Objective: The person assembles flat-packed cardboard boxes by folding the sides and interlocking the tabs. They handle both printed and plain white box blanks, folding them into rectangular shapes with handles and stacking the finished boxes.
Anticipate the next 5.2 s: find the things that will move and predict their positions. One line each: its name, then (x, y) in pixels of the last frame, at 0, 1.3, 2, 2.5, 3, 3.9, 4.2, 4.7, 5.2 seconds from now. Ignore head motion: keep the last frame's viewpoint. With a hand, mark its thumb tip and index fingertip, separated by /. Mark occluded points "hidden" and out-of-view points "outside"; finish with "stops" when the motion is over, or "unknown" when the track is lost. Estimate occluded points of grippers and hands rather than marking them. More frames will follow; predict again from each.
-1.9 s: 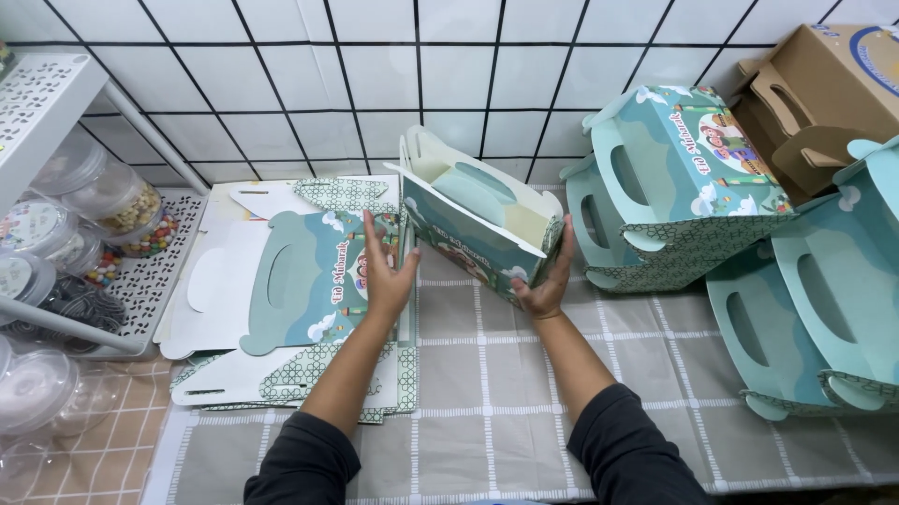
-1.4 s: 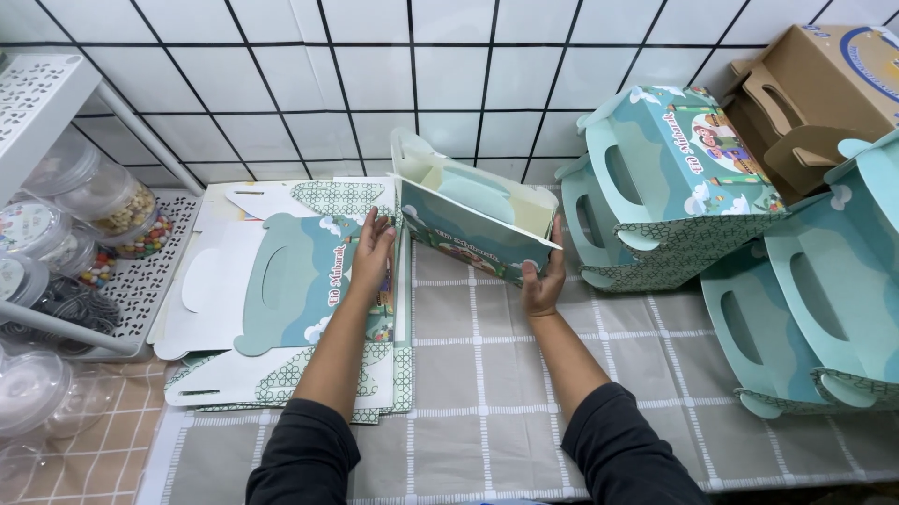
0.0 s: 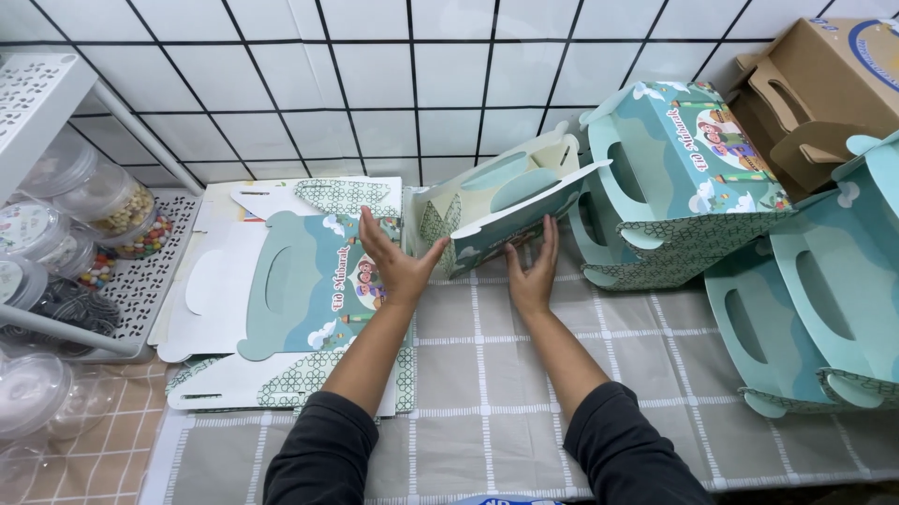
teal printed cardboard gift box: (503, 208) (493, 200) (485, 202) (486, 204) (492, 198) (493, 202) (488, 204) (473, 201) (475, 200)
left hand: (446, 237)/(363, 206) (388, 225)/(362, 198) (417, 245)/(440, 209) (424, 257)/(437, 210) (403, 231)/(364, 190) (430, 258)/(411, 201) (439, 250)/(404, 209) (420, 228)/(384, 208) (426, 229)/(387, 208)
right hand: (507, 243)/(548, 213) (439, 256)/(484, 224) (451, 258)/(483, 236) (457, 263)/(493, 246) (439, 262)/(466, 223) (445, 262)/(492, 218) (451, 263)/(494, 218) (450, 268)/(490, 220) (448, 271)/(487, 220)

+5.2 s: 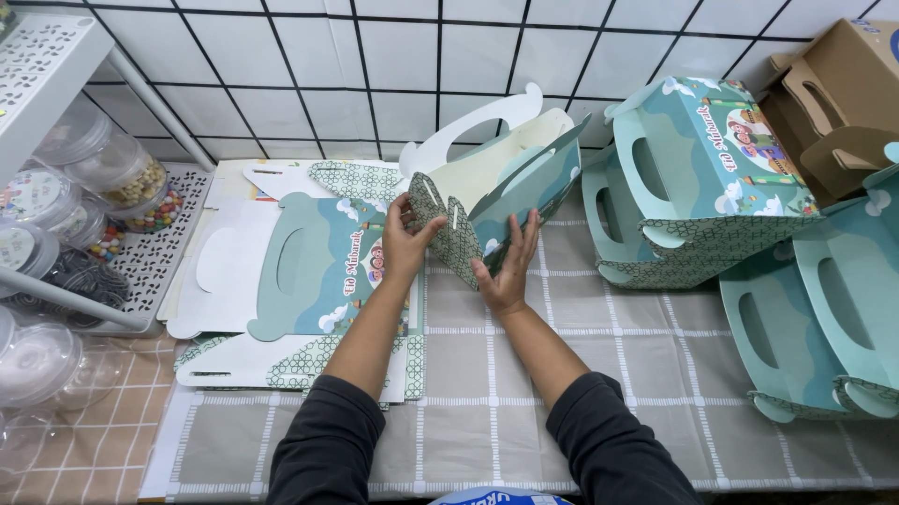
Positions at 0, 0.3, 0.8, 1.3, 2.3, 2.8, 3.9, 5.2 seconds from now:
teal printed cardboard gift box: (500, 191) (503, 196) (479, 201) (489, 196) (490, 194) (495, 202) (512, 189) (508, 163)
left hand: (448, 218)/(409, 195) (438, 213)/(427, 202) (432, 221)/(435, 212) (464, 242)/(450, 205) (477, 258)/(451, 202) (495, 281)/(478, 219) (430, 239)/(400, 197) (444, 217)/(424, 179)
right hand: (469, 263)/(512, 213) (468, 261)/(509, 212) (494, 263)/(511, 210) (518, 250)/(527, 210) (472, 270)/(545, 225) (516, 269)/(559, 222) (555, 227)/(589, 204) (522, 223)/(557, 189)

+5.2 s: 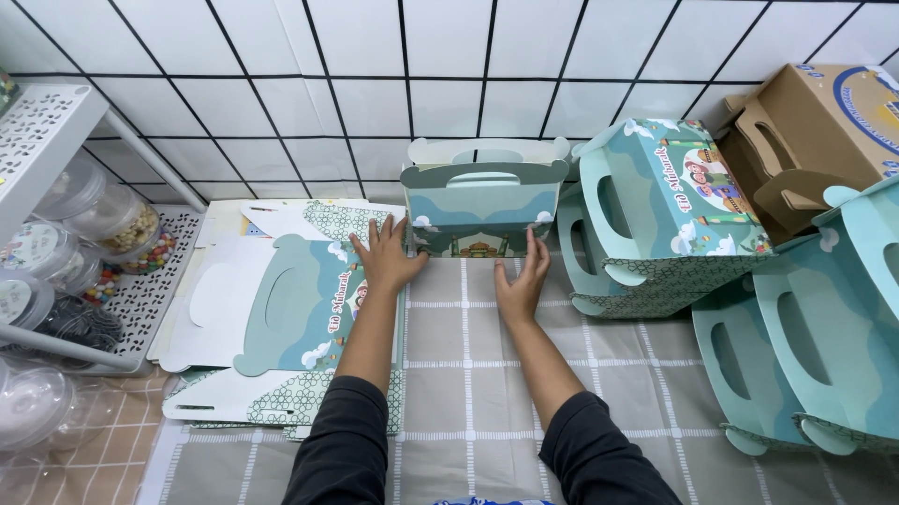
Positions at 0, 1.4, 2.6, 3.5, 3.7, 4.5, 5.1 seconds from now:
teal printed cardboard gift box: (482, 205) (481, 205) (481, 207) (483, 206) (482, 207) (492, 222) (499, 225)
left hand: (425, 256)/(405, 220) (424, 256)/(407, 229) (434, 248)/(413, 229) (426, 239)/(412, 228) (423, 236)/(412, 227) (442, 243)/(408, 203) (440, 250)/(418, 206)
right hand: (498, 261)/(528, 228) (495, 261)/(527, 230) (497, 261)/(529, 231) (497, 261)/(529, 233) (497, 261)/(529, 233) (496, 258)/(543, 232) (502, 255)/(546, 234)

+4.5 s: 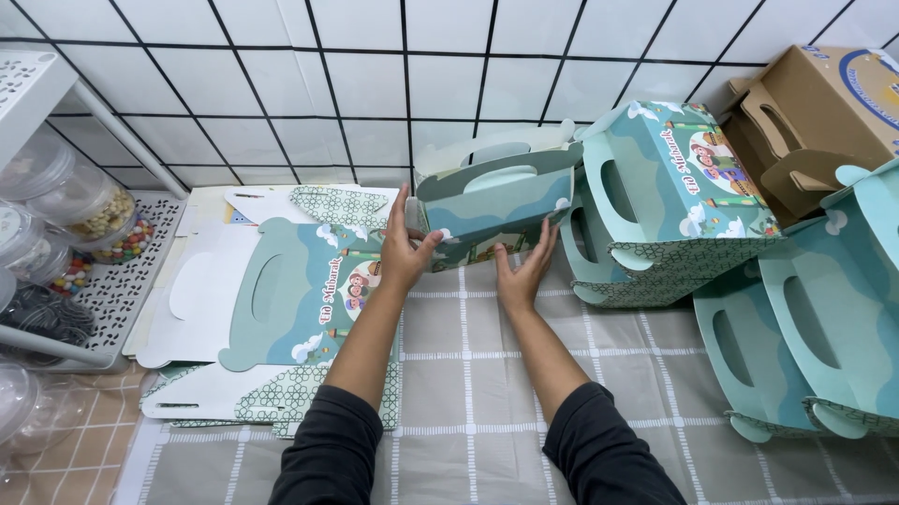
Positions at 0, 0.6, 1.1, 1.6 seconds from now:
teal printed cardboard gift box: (493, 205) (500, 208) (500, 219) (501, 222)
left hand: (442, 226)/(405, 185) (439, 234)/(415, 189) (461, 252)/(434, 215) (465, 246)/(448, 217)
right hand: (496, 243)/(546, 216) (503, 240)/(548, 218) (518, 242)/(546, 219) (520, 243)/(547, 220)

